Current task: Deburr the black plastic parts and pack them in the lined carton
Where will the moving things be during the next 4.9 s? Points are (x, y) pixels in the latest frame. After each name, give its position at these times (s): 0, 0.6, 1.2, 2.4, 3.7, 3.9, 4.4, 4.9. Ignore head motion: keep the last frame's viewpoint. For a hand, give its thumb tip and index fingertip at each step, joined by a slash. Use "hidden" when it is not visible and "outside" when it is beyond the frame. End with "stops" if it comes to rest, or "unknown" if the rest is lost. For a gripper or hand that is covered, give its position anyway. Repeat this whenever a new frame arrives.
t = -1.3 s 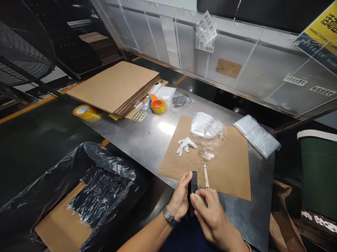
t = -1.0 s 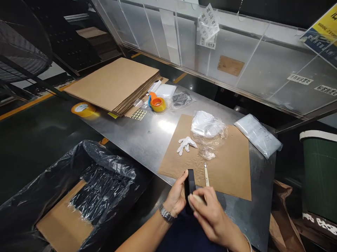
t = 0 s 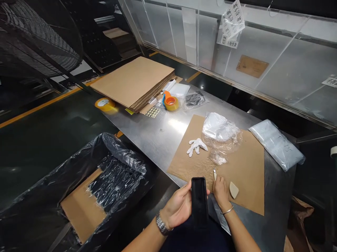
black plastic housing: (199, 202) (195, 198) (195, 221) (188, 194) (187, 194) (188, 194) (189, 197) (189, 197)
utility knife: (215, 182) (227, 197) (231, 209) (213, 228) (202, 226) (203, 225) (206, 227) (203, 228)
left hand: (194, 179)/(207, 186) (191, 176)/(202, 175) (200, 192)/(210, 209) (181, 171)/(197, 182) (180, 173)/(194, 178) (180, 173)/(194, 178) (184, 173)/(197, 184) (183, 174)/(197, 186)
right hand: (215, 180)/(215, 181) (226, 192)/(220, 192) (213, 206)/(208, 201) (217, 224)/(213, 234) (214, 240)/(205, 219) (214, 239)/(206, 220) (216, 232)/(215, 236) (217, 233)/(215, 239)

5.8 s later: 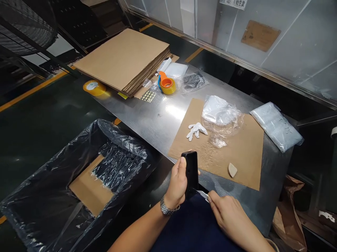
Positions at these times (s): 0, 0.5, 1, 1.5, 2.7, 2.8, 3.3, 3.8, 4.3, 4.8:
black plastic housing: (191, 174) (188, 171) (187, 169) hidden (183, 168) (180, 168) (175, 169) (176, 168) (181, 166) (195, 175)
utility knife: (207, 198) (212, 207) (202, 208) (200, 208) (202, 205) (202, 199) (196, 197) (195, 195) (211, 178) (215, 160)
left hand: (184, 157)/(191, 152) (177, 153)/(194, 160) (175, 153)/(190, 151) unknown
right hand: (210, 198)/(212, 209) (208, 202)/(206, 213) (201, 207)/(199, 220) (197, 206)/(196, 221) (199, 203)/(196, 217) (202, 204)/(201, 214) (207, 210)/(199, 194) (206, 211)/(200, 193) (217, 186)/(212, 178) (216, 163)/(216, 160)

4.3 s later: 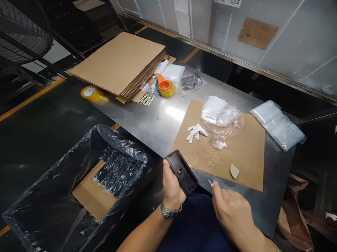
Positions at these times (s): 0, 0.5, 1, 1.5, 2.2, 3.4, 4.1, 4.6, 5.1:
black plastic housing: (181, 172) (195, 181) (201, 201) (204, 203) (202, 211) (200, 199) (202, 206) (194, 184) (192, 175)
utility knife: (212, 185) (217, 163) (222, 169) stops
left hand: (166, 159)/(183, 160) (193, 163)/(203, 167) (207, 175)/(211, 178) (203, 178)/(214, 195) (204, 184)/(218, 207) (196, 180)/(202, 173) (199, 179)/(214, 193) (193, 169)/(203, 175) (191, 159)/(202, 161)
right hand: (218, 191)/(214, 183) (217, 166)/(217, 162) (192, 213)/(193, 201) (210, 178)/(204, 173) (213, 179)/(206, 179) (207, 181)/(207, 184) (212, 183)/(210, 181) (205, 228)/(197, 210) (218, 174)/(214, 167)

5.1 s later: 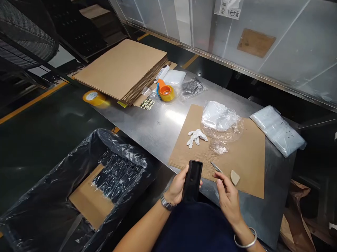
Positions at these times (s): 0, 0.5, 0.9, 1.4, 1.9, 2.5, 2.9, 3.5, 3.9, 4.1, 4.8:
black plastic housing: (192, 182) (196, 189) (203, 186) (206, 188) (206, 190) (204, 190) (203, 182) (202, 160) stops
left hand: (192, 165)/(202, 167) (197, 169)/(209, 177) (198, 183)/(205, 174) (197, 200)/(205, 182) (197, 200)/(205, 185) (198, 193)/(204, 186) (194, 180)/(203, 179) (195, 165)/(196, 162) (192, 161)/(193, 166) (192, 156)/(194, 160) (228, 126)/(225, 124)
right hand: (218, 181)/(215, 173) (204, 169)/(203, 161) (211, 172)/(207, 163) (216, 174)/(213, 163) (216, 176)/(214, 166) (213, 178)/(213, 167) (212, 169)/(211, 162) (207, 144)/(207, 144) (220, 122)/(222, 121) (222, 124)/(224, 123) (224, 127)/(224, 128)

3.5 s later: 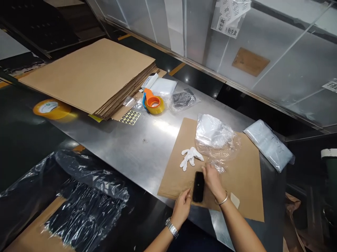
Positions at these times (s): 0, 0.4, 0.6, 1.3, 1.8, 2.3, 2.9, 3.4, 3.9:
black plastic housing: (199, 187) (199, 187) (199, 187) (199, 187) (199, 187) (199, 187) (199, 190) (199, 195) (198, 201)
small clear plastic bag: hidden (216, 139) (217, 141) (222, 143) (214, 162) (198, 185) (179, 183) (192, 179) (192, 181)
left hand: (191, 195)/(192, 188) (188, 190)/(189, 195) (188, 184)/(190, 188) (225, 146)/(221, 142) (211, 156)/(209, 159) (196, 183)/(196, 191) (169, 186)/(176, 179) (182, 186)/(186, 184) (193, 196)/(190, 190)
right hand: (204, 167)/(204, 167) (216, 139)/(218, 137) (218, 142)/(219, 140) (222, 146)/(221, 146) (221, 156)/(219, 161) (197, 189)/(201, 192) (201, 194)/(201, 194) unknown

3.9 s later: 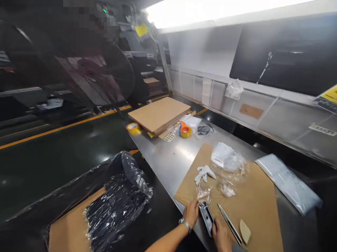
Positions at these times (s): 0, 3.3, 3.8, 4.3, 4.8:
black plastic housing: hidden hidden hidden outside (236, 213)

